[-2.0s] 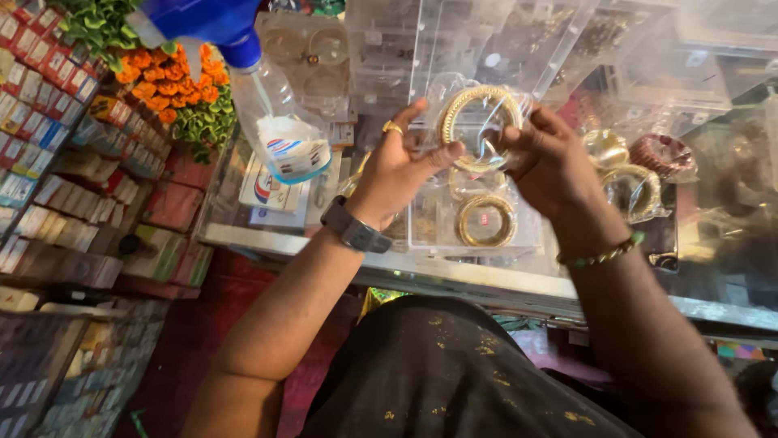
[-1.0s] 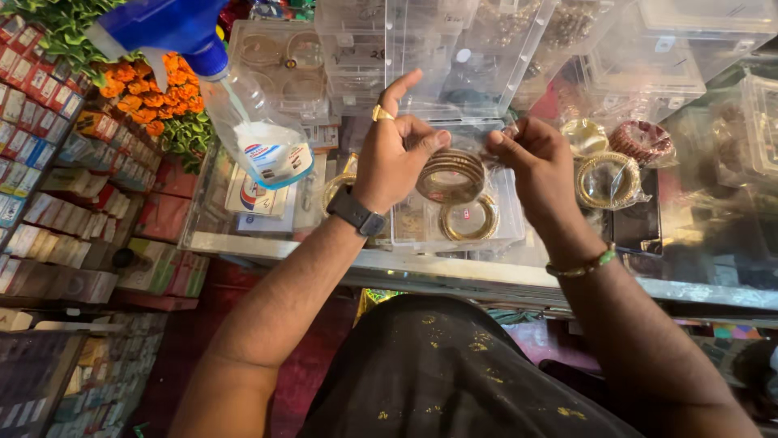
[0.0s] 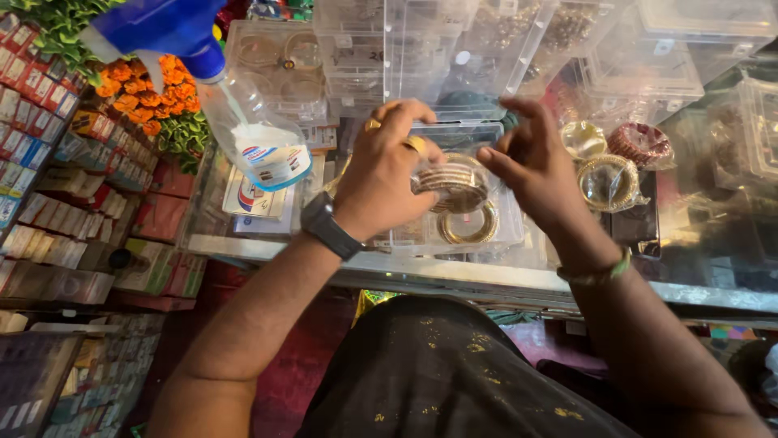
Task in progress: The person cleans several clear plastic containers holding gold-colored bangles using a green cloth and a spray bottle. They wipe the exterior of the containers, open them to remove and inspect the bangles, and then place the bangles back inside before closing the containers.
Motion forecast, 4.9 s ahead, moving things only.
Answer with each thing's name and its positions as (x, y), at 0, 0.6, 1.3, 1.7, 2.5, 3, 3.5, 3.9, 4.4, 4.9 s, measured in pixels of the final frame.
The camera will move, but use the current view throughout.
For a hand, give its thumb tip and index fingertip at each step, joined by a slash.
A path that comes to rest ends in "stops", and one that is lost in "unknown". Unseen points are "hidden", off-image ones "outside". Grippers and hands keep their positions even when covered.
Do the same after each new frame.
wrapped pack of gold bangles: (452, 185) (331, 172) (340, 192) (345, 204) (345, 204) (345, 204) hidden hidden hidden hidden
wrapped pack of gold bangles: (453, 175) (453, 175) (453, 175) (440, 176) (463, 113) (346, 167) (343, 193) stops
wrapped pack of gold bangles: (467, 221) (467, 221) (467, 221) (467, 221) (467, 221) (467, 221) (467, 221) (461, 206) (448, 159) (361, 133)
left hand: (431, 186)/(434, 158) (338, 173)/(312, 170) (409, 188)/(397, 160) (414, 207)/(429, 175) (412, 158)/(389, 122) (333, 168)/(316, 150) (332, 190)/(291, 169) (440, 226)/(436, 201) (443, 188)/(410, 144) (354, 144)/(326, 122)
right hand: (483, 161)/(488, 124) (355, 178)/(375, 156) (454, 163)/(476, 154) (442, 189)/(463, 160) (466, 112)/(469, 104) (378, 157)/(385, 130) (393, 152)/(396, 143) (468, 232)/(451, 169) (450, 145)/(445, 134) (395, 135)/(399, 115)

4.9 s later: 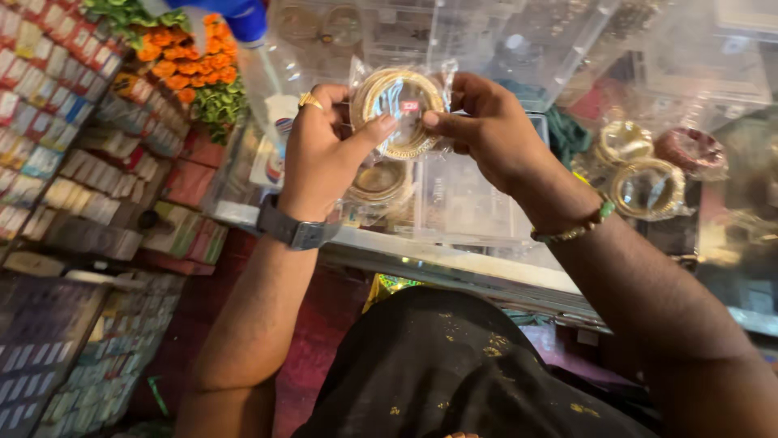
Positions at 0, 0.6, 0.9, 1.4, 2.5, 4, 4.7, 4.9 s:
clear plastic box with hinged lid: (481, 183) (481, 183) (481, 183) (491, 185) (499, 178) (557, 176) (577, 162) (567, 160)
wrapped pack of gold bangles: (400, 112) (373, 151) stops
dark green cloth: (559, 125) (559, 125) (555, 139) (651, 112) (583, 306) (525, 175) (564, 141) (517, 201)
left hand: (388, 124)/(362, 100) (361, 152)/(314, 118) (475, 239)/(471, 206) (451, 249)/(448, 234) (512, 187)/(521, 160) (495, 113)/(497, 83) (503, 91)/(498, 49) (508, 75)/(508, 31)
right hand: (430, 119)/(436, 100) (453, 125)/(468, 98) (559, 171)/(570, 138) (666, 105)/(694, 82) (543, 276)/(539, 240) (522, 191)/(527, 143) (559, 145)/(572, 99) (519, 191)/(507, 154)

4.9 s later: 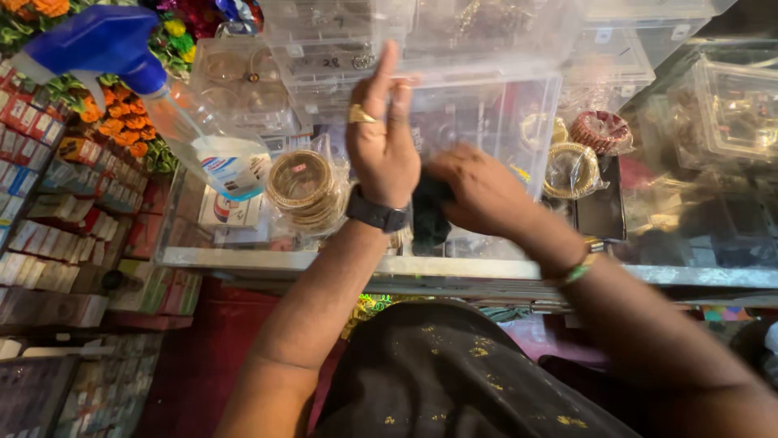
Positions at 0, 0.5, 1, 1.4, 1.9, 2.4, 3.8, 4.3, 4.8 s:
clear plastic box with hinged lid: (477, 156) (475, 151) (476, 169) (476, 154) (477, 180) (452, 179) (409, 191) stops
wrapped pack of gold bangles: (299, 180) (299, 180) (299, 180) (299, 180) (299, 180) (299, 180) (285, 182) (291, 185) (445, 168)
dark green cloth: (432, 204) (451, 162) (432, 162) (468, 201) (435, 213) (459, 221) (310, 137) stops
left hand: (402, 87)/(389, 47) (402, 82)/(394, 45) (412, 100)/(396, 57) (393, 98)/(374, 57) (401, 101)/(388, 62) (401, 139)/(391, 111) (301, 237)/(247, 172) (294, 229)/(276, 182) (429, 205)/(445, 155)
right hand: (446, 191)/(427, 158) (458, 185)/(459, 144) (426, 176)/(438, 135) (471, 183)/(469, 166) (433, 228)/(439, 201) (494, 203)/(486, 185) (340, 233)/(297, 148) (330, 225)/(285, 177) (460, 212)/(452, 161)

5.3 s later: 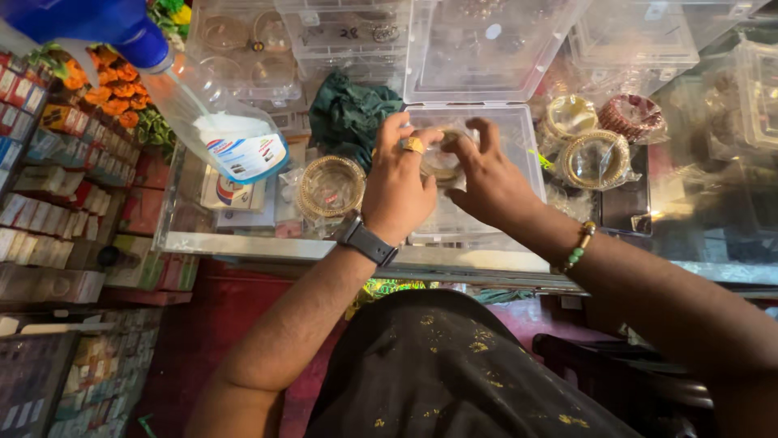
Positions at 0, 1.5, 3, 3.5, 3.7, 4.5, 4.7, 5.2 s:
wrapped pack of gold bangles: (329, 187) (328, 195) (535, 160) (513, 160) (511, 186) (532, 191) (527, 197) (531, 206)
wrapped pack of gold bangles: (442, 156) (446, 157) (446, 157) (450, 155) (458, 157) (469, 156) (470, 159) (479, 158)
wrapped pack of gold bangles: hidden (325, 209) (500, 191) (502, 184) hidden hidden hidden hidden
dark green cloth: (353, 117) (353, 117) (401, 129) (355, 129) stops
left hand: (430, 178)/(443, 133) (322, 212)/(288, 185) (375, 112)/(389, 110) (439, 169)/(455, 140) (445, 199)/(471, 130) (445, 188)/(455, 157) (444, 182)/(455, 160) (457, 176)/(455, 162)
right hand: (450, 198)/(449, 147) (339, 241)/(341, 163) (549, 164)/(523, 93) (520, 168)/(503, 119) (515, 186)/(501, 156) (513, 183)/(494, 167) (519, 198)/(499, 169) (517, 204)/(496, 180)

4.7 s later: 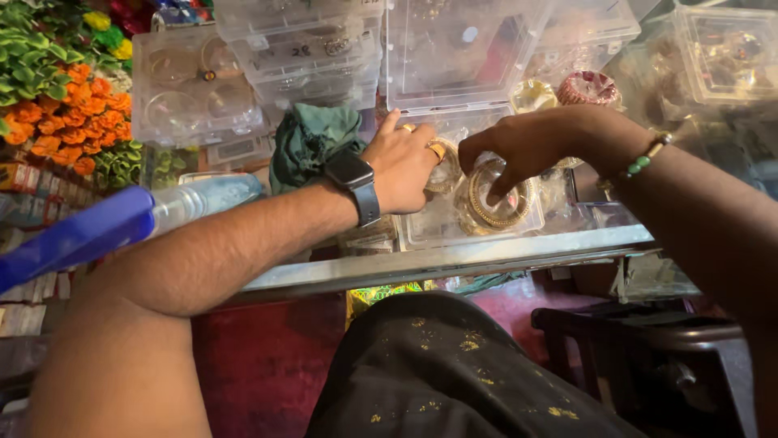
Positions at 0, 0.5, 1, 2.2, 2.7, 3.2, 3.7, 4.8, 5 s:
wrapped pack of gold bangles: (497, 195) (503, 202) (504, 211) (494, 214) (491, 215) (479, 217) stops
wrapped pack of gold bangles: (435, 167) (443, 165) (453, 171) hidden (446, 163) (432, 157) stops
wrapped pack of gold bangles: (567, 144) (567, 144) (567, 144) (567, 144) (567, 144) (567, 144) (558, 143) (482, 157) (474, 159)
left hand: (415, 192)/(422, 169) (426, 185)/(422, 171) (441, 194)/(435, 169) (445, 194)/(466, 160) (434, 198)/(469, 162) (444, 228)/(472, 184) (483, 218)/(488, 181) (446, 221)/(460, 174) (447, 221)/(456, 174)
right hand: (490, 198)/(466, 171) (489, 203)/(465, 182) (482, 200)/(473, 186) (466, 231)/(464, 186) (465, 232)/(474, 155) (475, 229)/(485, 170) (552, 144)/(586, 96) (480, 173)/(486, 145) (483, 174)/(486, 155)

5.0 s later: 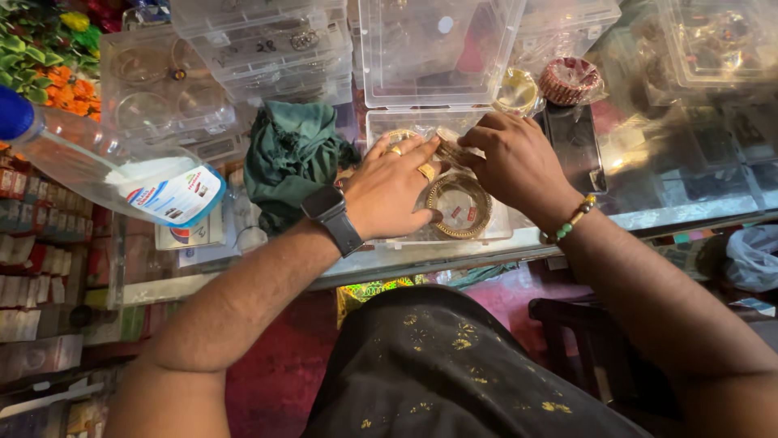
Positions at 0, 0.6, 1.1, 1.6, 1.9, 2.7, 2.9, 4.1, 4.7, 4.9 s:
clear plastic box with hinged lid: (438, 176) (435, 181) (425, 174) (425, 175) (428, 177) outside outside outside outside hidden
wrapped pack of gold bangles: (458, 204) (457, 210) (451, 197) (451, 199) (452, 201) outside outside outside hidden hidden
left hand: (429, 215)/(436, 167) (341, 119)/(375, 116) (401, 255)/(386, 199) (396, 250)/(388, 207) (397, 252)/(389, 208) outside outside (443, 87)/(397, 1) (357, 176)/(320, 122) (321, 195)/(294, 155)
right hand: (464, 165)/(467, 146) (567, 133)/(520, 99) (471, 247)/(471, 191) (466, 249)/(471, 195) (465, 240)/(477, 191) outside outside outside (398, 126)/(414, 54) (345, 185)/(348, 128)

